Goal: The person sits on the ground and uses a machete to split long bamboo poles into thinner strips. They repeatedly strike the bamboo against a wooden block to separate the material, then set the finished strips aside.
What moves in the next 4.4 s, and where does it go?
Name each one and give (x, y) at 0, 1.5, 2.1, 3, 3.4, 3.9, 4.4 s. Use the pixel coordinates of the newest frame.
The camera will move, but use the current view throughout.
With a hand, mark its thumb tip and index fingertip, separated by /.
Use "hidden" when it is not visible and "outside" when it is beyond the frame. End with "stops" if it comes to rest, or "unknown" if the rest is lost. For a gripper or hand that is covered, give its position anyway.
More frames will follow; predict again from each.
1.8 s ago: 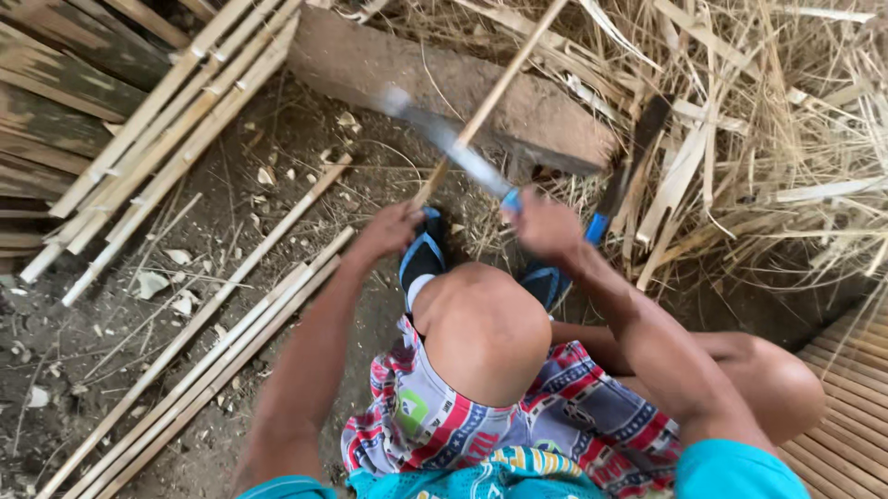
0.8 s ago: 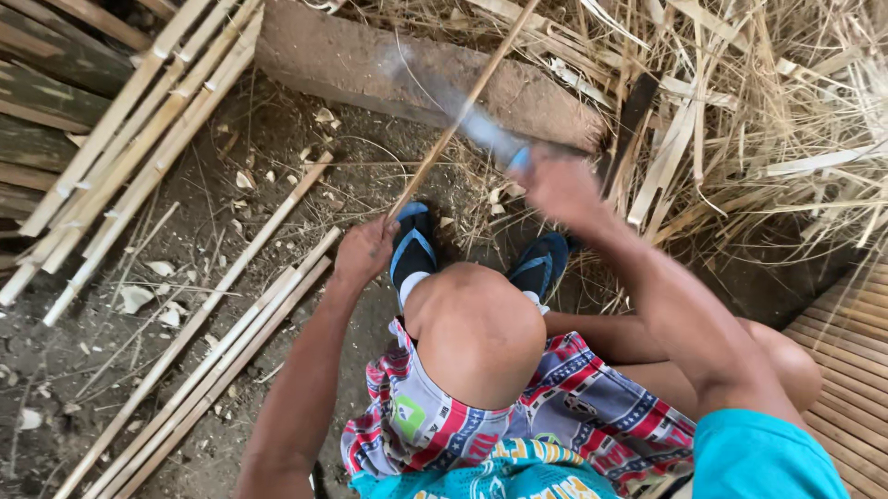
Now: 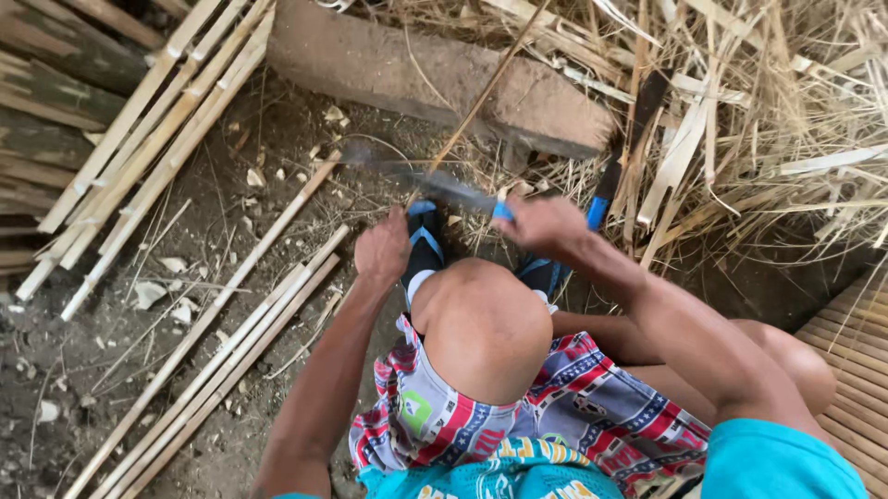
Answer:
blue-handled machete: (444, 186) (492, 131) (446, 146) (518, 68) (522, 70) (587, 57) (443, 176)
long thin bamboo strip: (468, 119) (462, 123) (458, 115) (439, 140) (454, 157) (392, 209) (398, 203)
left hand: (403, 221)/(395, 216) (389, 243)/(380, 239) (403, 217)/(400, 216) (387, 239)/(389, 232) (455, 154)/(446, 135) (382, 230)/(374, 227) (394, 212)/(386, 216)
right hand: (501, 205)/(523, 184) (540, 182)/(560, 187) (495, 193)/(516, 183) (552, 128)/(575, 141) (548, 125)/(566, 133) (590, 112)/(604, 126) (506, 203)/(532, 195)

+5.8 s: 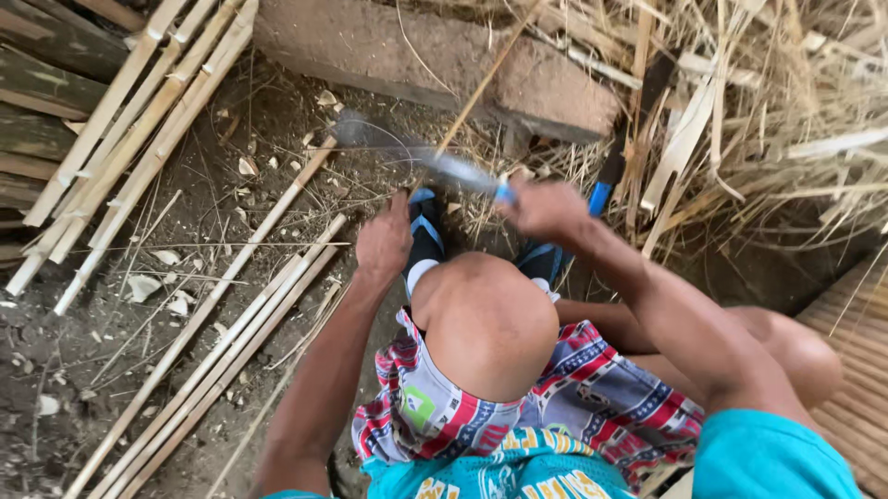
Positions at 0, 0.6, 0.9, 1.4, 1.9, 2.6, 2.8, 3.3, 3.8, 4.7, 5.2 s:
blue-handled machete: (436, 161) (530, 57) (422, 155) (517, 73) (618, 43) (584, 52) (571, 57) (432, 180) (433, 168) (485, 85) (543, 66)
long thin bamboo strip: (405, 201) (409, 188) (415, 184) (422, 184) (398, 208) (393, 217) (392, 204) (406, 197) (404, 192) (420, 173) (389, 200)
left hand: (402, 211)/(401, 200) (431, 180)/(415, 136) (426, 178)/(419, 183) (449, 155)/(442, 138) (388, 224)/(383, 220) (379, 231)/(374, 229) (398, 215)/(382, 202) (407, 202)/(395, 200) (413, 189)/(408, 195) (452, 145)/(448, 140) (406, 202)/(390, 194)
right hand: (498, 192)/(519, 183) (560, 114)/(581, 130) (492, 195)/(516, 184) (545, 132)/(569, 136) (623, 95)/(647, 112) (611, 107)/(616, 115) (594, 120)/(618, 129) (508, 203)/(528, 189) (498, 209)/(523, 201) (532, 152)/(551, 161) (569, 117)/(597, 121)

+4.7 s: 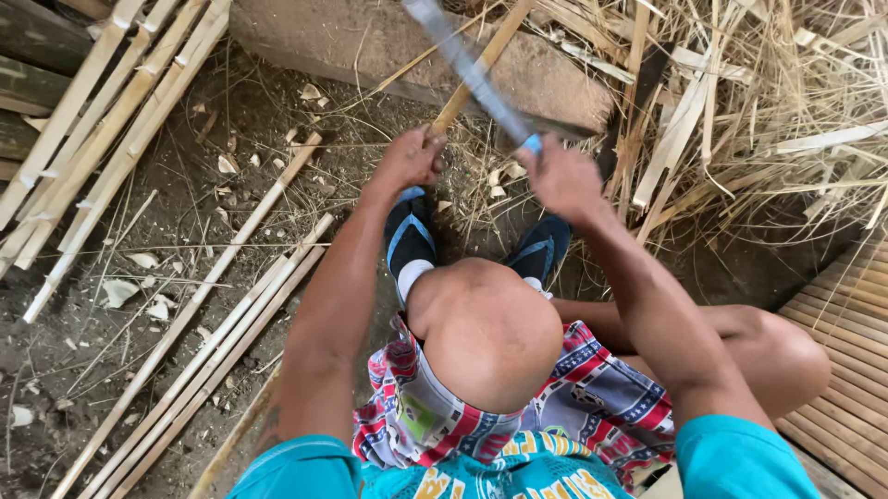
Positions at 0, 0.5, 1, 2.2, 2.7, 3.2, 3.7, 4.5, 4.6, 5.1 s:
blue-handled machete: (477, 80) (536, 61) (444, 138) (451, 149) (462, 111) (462, 123) (443, 136) (559, 72) (509, 76) (520, 79)
long thin bamboo strip: (411, 169) (380, 197) (392, 187) (383, 205) (389, 204) (385, 206) (387, 204) (395, 203) (394, 199) (398, 209)
left hand: (444, 141)/(440, 136) (397, 199)/(380, 191) (410, 174)/(408, 167) (390, 204)/(382, 198) (392, 207)/(385, 203) (381, 221)/(373, 220) (392, 201)/(395, 182) (439, 169)/(432, 133) (443, 162)/(436, 136) (401, 218)/(392, 195)
right hand: (526, 150)/(544, 158) (563, 114)/(590, 118) (505, 176)/(528, 174) (518, 183)/(546, 172) (514, 178)/(540, 169) (541, 173)/(540, 168) (506, 185)/(531, 175) (571, 128)/(591, 137) (543, 145)/(565, 153) (555, 141)/(580, 148)

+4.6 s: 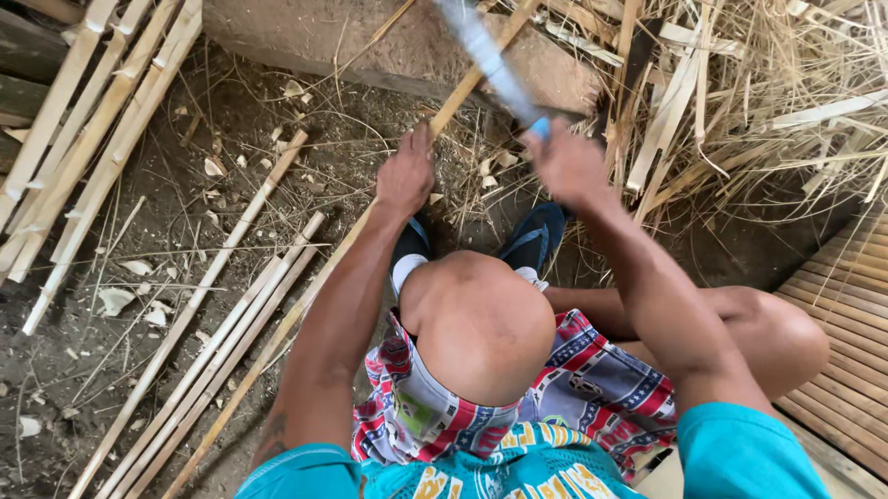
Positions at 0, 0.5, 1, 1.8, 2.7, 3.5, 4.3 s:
blue-handled machete: (491, 62) (503, 65) (439, 143) (423, 157) (450, 126) (444, 99) (535, 43)
long thin bamboo strip: (382, 194) (386, 204) (394, 202) (395, 206) (388, 195) (397, 190) (391, 175)
left hand: (429, 154)/(421, 127) (390, 213)/(380, 189) (413, 183)/(406, 173) (401, 201)/(404, 209) (393, 201)/(384, 196) (408, 186)/(403, 193) (436, 137)/(431, 137)
right hand: (529, 132)/(552, 139) (541, 128)/(568, 133) (518, 182)/(547, 173) (494, 201)/(513, 180) (512, 178)/(533, 177) (496, 173)/(521, 163) (550, 114)/(568, 127)

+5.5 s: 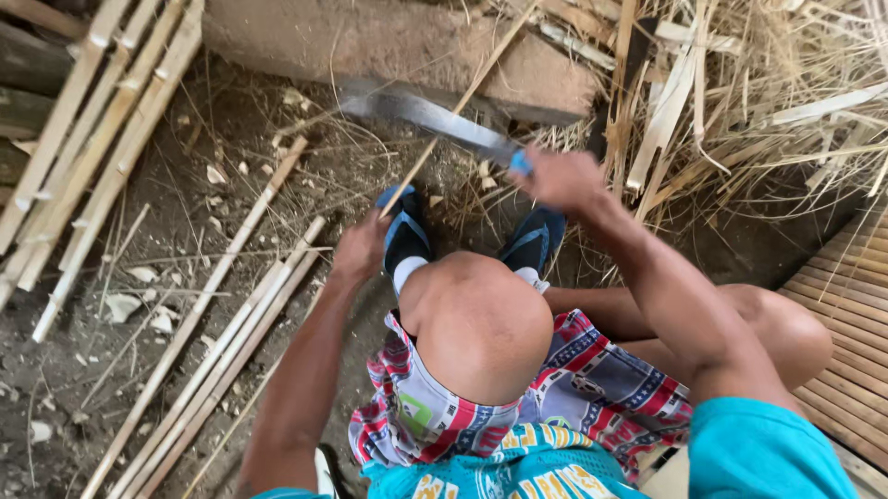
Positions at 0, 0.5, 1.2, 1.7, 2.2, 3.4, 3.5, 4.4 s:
blue-handled machete: (447, 123) (534, 54) (539, 50) (509, 60) (620, 39) (527, 55) (482, 83) (518, 56)
long thin bamboo strip: (384, 212) (400, 187) (394, 202) (392, 217) (389, 222) (382, 212) (381, 217) (385, 207)
left hand: (384, 219)/(378, 219) (441, 149)/(438, 127) (406, 193)/(402, 186) (404, 207)/(404, 216) (375, 236)/(374, 245) (384, 217)/(377, 220) (382, 220)/(375, 223) (400, 208)/(380, 206)
right hand: (515, 163)/(543, 169) (553, 111)/(576, 123) (560, 106)/(585, 114) (550, 133)/(571, 138) (618, 84)/(628, 102) (539, 124)/(564, 131) (530, 146)/(556, 154) (558, 128)/(576, 144)

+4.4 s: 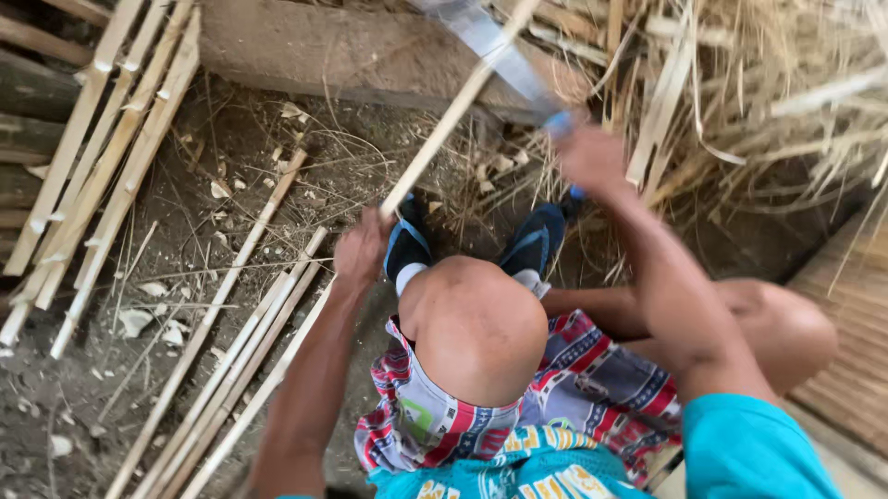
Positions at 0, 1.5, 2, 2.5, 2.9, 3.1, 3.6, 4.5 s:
blue-handled machete: (502, 55) (428, 125) (505, 34) (511, 49) (410, 160) (432, 104) (507, 52) (442, 130)
long thin bamboo strip: (383, 215) (386, 212) (376, 219) (369, 231) (375, 209) (375, 215) (373, 215) (370, 221)
left hand: (397, 214)/(378, 214) (392, 218)/(385, 213) (373, 234)/(367, 227) (361, 254)/(353, 241) (399, 192)/(393, 191) (400, 188)/(396, 193) (398, 189)/(386, 182) (385, 212)/(378, 205)
right hand: (547, 124)/(567, 139) (483, 187)/(504, 174) (548, 117)/(579, 118) (570, 118)/(578, 137) (485, 187)/(508, 174) (484, 173)/(511, 167) (538, 112)/(564, 112) (521, 169)/(548, 165)

